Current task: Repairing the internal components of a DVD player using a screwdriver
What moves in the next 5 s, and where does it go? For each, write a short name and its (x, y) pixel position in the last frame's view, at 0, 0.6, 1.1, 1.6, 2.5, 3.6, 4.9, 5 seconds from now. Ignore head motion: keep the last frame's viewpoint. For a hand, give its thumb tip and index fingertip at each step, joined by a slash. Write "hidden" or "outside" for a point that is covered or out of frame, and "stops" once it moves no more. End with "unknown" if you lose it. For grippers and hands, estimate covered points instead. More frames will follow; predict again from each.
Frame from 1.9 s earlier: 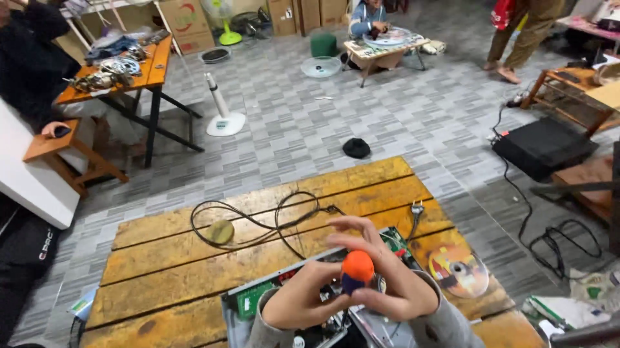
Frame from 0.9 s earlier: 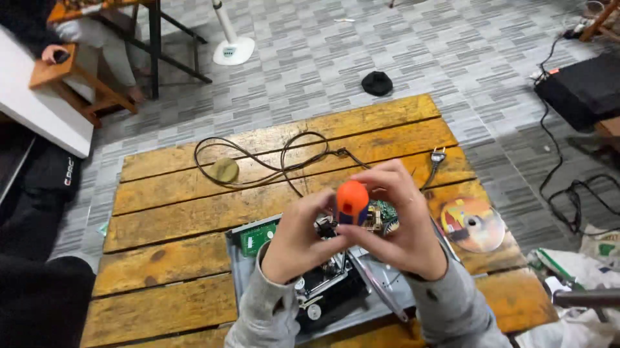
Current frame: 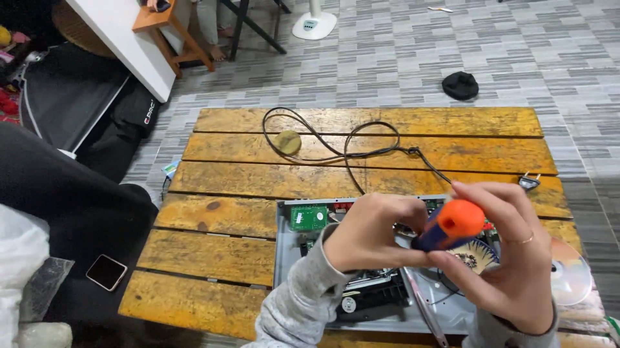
orange and blue screwdriver: (446, 229) (432, 221) (436, 228) (444, 239) (452, 237) (439, 224) (421, 212) (414, 214)
left hand: (439, 258)/(422, 237) (440, 257)/(428, 223) (439, 255)/(417, 222) (436, 268)/(413, 240) (432, 265)/(441, 233) (431, 259)/(446, 209) (435, 248)/(433, 202) (430, 246)/(420, 213)
right hand: (435, 249)/(459, 186) (431, 237)/(453, 181) (431, 249)/(451, 195) (434, 257)/(452, 205) (446, 254)/(465, 192) (446, 237)/(460, 185) (516, 209)/(532, 190) outside

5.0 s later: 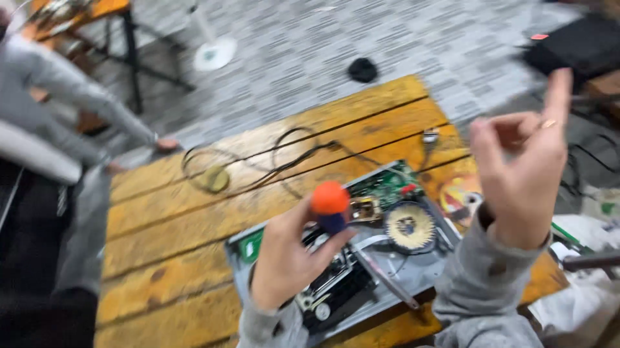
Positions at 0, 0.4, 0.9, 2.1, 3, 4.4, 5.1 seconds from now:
orange and blue screwdriver: (330, 210) (341, 233) (361, 229) (365, 224) (360, 210) (356, 217) (356, 216)
left hand: (353, 234)/(335, 207) (359, 255)/(343, 218) (355, 259)/(365, 229) (366, 247)/(359, 220) (371, 246)/(333, 168) (377, 236)/(359, 195) (369, 241)/(364, 194)
right hand: (479, 120)/(565, 73) (546, 96)/outside (335, 247)/(345, 186) (364, 243)/(364, 182) (356, 233)/(361, 171) (345, 241)/(351, 177) (363, 234)/(360, 180)

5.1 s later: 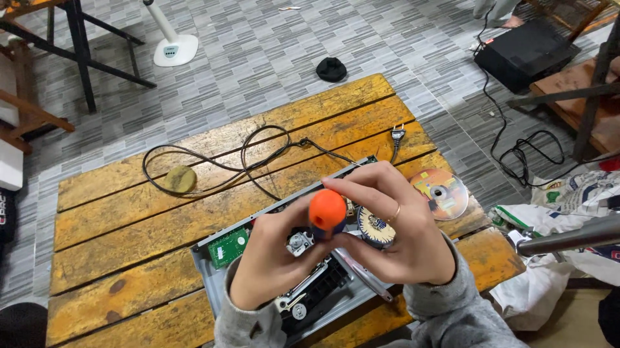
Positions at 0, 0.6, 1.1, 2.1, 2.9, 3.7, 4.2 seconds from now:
orange and blue screwdriver: (326, 216) (337, 221) (337, 225) (327, 220) (329, 219) (329, 218) (331, 227)
left hand: (340, 241)/(334, 193) (343, 243)/(346, 192) (350, 249)/(345, 209) (359, 229)/(354, 223) (358, 232)/(358, 229) (347, 232)/(352, 227) (357, 248)/(340, 248)
right hand: (333, 235)/(329, 179) (334, 241)/(332, 186) (335, 242)/(332, 188) (332, 236)/(320, 197) (328, 233)/(317, 195) (327, 236)/(317, 193) (335, 245)/(321, 216)

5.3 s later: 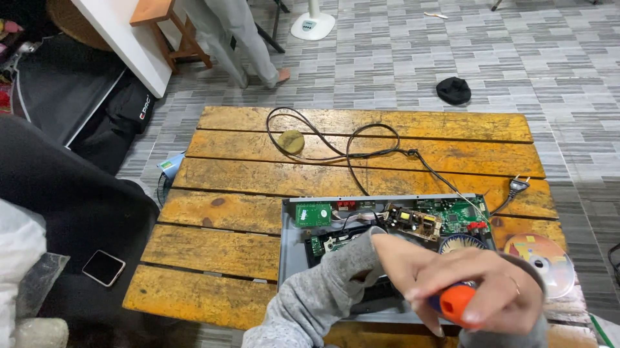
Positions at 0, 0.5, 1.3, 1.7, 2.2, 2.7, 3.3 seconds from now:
orange and blue screwdriver: (453, 302) (460, 254) (425, 206) (442, 217) (447, 195) (437, 204) (496, 241)
left hand: (430, 327)/(472, 318) (437, 282)/(443, 283) (444, 239)/(443, 204) (431, 243)/(436, 222) (437, 226)/(449, 175) (435, 238)/(449, 183) (426, 274)/(429, 220)
right hand: (478, 321)/(471, 324) (460, 267)/(452, 242) (420, 232)/(452, 193) (428, 232)/(461, 188) (432, 212)/(472, 166) (428, 216)/(457, 171) (482, 239)/(494, 238)

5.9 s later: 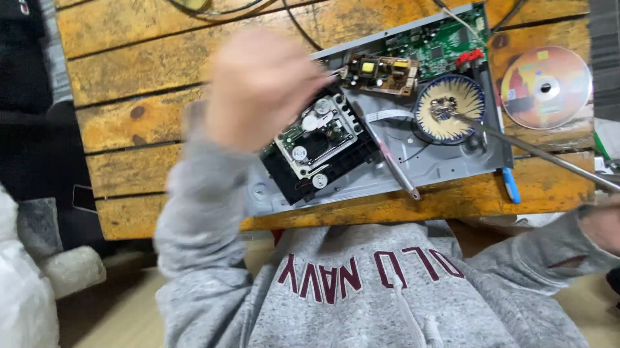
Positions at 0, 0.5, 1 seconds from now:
orange and blue screwdriver: hidden (489, 165) (449, 172)
left hand: (332, 64)/(316, 89) (326, 192)/(281, 139) (327, 192)/(287, 145)

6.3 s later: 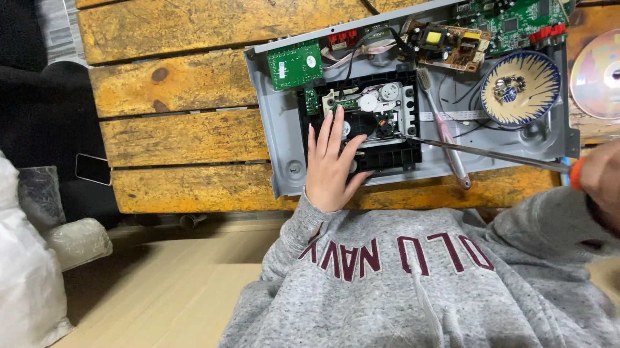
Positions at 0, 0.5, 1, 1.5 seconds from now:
orange and blue screwdriver: (542, 164) outside (506, 90) (508, 51)
black disc drive mechanism: (364, 124) (375, 113) (384, 152) (384, 152)
left hand: (371, 169)/(365, 137) (386, 158)/(374, 117) (437, 125)/(431, 126) (425, 118)/(433, 113)
right hand: outside (616, 106)/(592, 76) outside outside

